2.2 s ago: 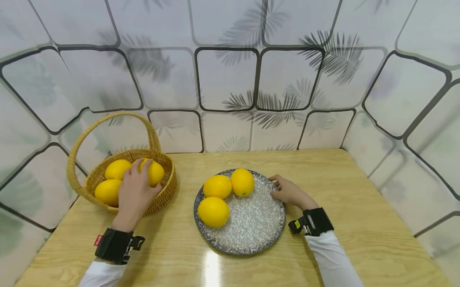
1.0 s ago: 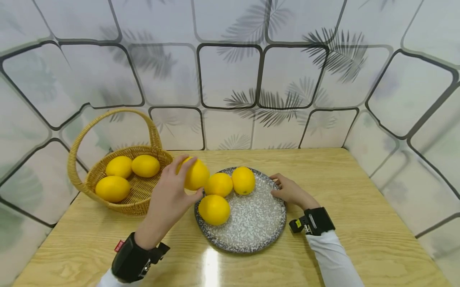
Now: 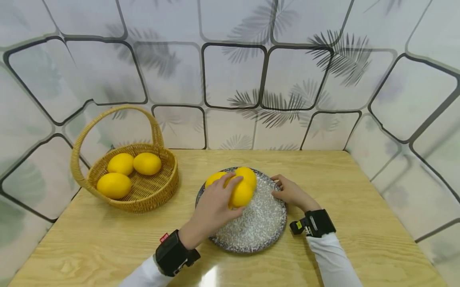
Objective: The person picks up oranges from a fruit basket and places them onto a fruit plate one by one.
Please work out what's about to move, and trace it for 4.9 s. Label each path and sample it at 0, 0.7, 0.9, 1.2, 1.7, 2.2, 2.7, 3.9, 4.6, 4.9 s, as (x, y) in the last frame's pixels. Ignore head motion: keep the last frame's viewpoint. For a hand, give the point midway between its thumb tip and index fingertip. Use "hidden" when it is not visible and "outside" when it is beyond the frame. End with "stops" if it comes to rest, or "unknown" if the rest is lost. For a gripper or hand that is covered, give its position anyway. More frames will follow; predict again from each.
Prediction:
yellow-orange citrus fruit: (239, 192) (246, 200) (245, 200) (247, 201) (244, 197) stops
yellow-orange citrus fruit: (114, 185) (114, 185) (114, 185) (114, 185) (114, 185) (114, 185) (114, 185) (114, 185) (124, 182) (133, 181)
left hand: (242, 193) (249, 200) (248, 201) (250, 203) (248, 201) (247, 201) (246, 202) (142, 172) (128, 177) (137, 180)

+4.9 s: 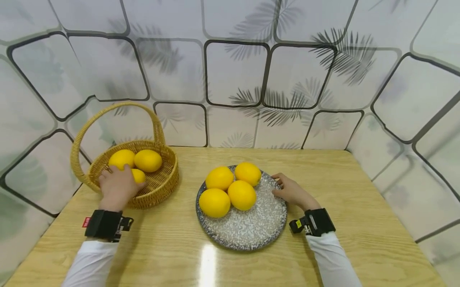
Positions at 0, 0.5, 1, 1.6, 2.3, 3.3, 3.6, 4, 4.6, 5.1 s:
yellow-orange citrus fruit: (134, 178) (143, 180) (143, 180) (145, 177) (149, 171) (204, 200) (221, 212) (236, 221) (238, 225) (238, 225)
left hand: (138, 177) (147, 174) (147, 174) (150, 174) (153, 168) (209, 197) (227, 211) (243, 223) (245, 228) (244, 227)

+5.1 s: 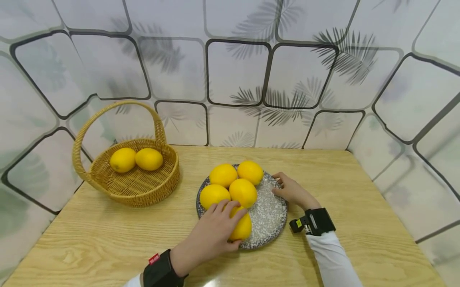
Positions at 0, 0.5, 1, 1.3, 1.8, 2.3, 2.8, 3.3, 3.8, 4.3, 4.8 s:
yellow-orange citrus fruit: (149, 159) (149, 159) (149, 159) (149, 159) (149, 159) (149, 159) (149, 159) (153, 158) (155, 160) (158, 162) (161, 163)
left hand: (245, 226) (246, 225) (245, 222) (242, 218) (236, 209) (210, 184) (170, 156) (154, 151) (156, 155) (161, 160) (164, 161)

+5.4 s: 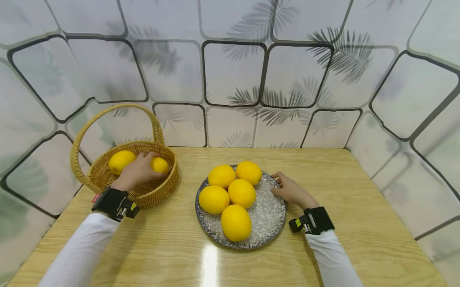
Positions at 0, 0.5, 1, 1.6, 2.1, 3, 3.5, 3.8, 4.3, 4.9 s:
yellow-orange citrus fruit: (158, 166) (158, 164) (165, 155) (196, 159) (237, 173) (271, 193) (269, 197) (268, 196) stops
left hand: (162, 165) (162, 162) (168, 155) (201, 158) (242, 172) (276, 194) (276, 198) (272, 195) (267, 193) (233, 173)

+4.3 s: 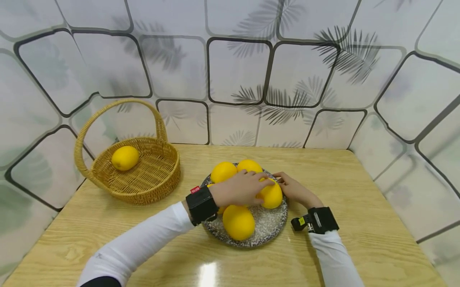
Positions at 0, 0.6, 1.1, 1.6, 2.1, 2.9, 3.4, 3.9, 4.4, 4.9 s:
yellow-orange citrus fruit: (125, 158) (125, 158) (125, 158) (127, 159) (135, 160) (144, 163) (162, 150) (222, 161) (261, 199) (265, 216)
left hand: (269, 192) (235, 171) (180, 144) (140, 145) (137, 151) (148, 156) (165, 146) (224, 161) (266, 197) (271, 216)

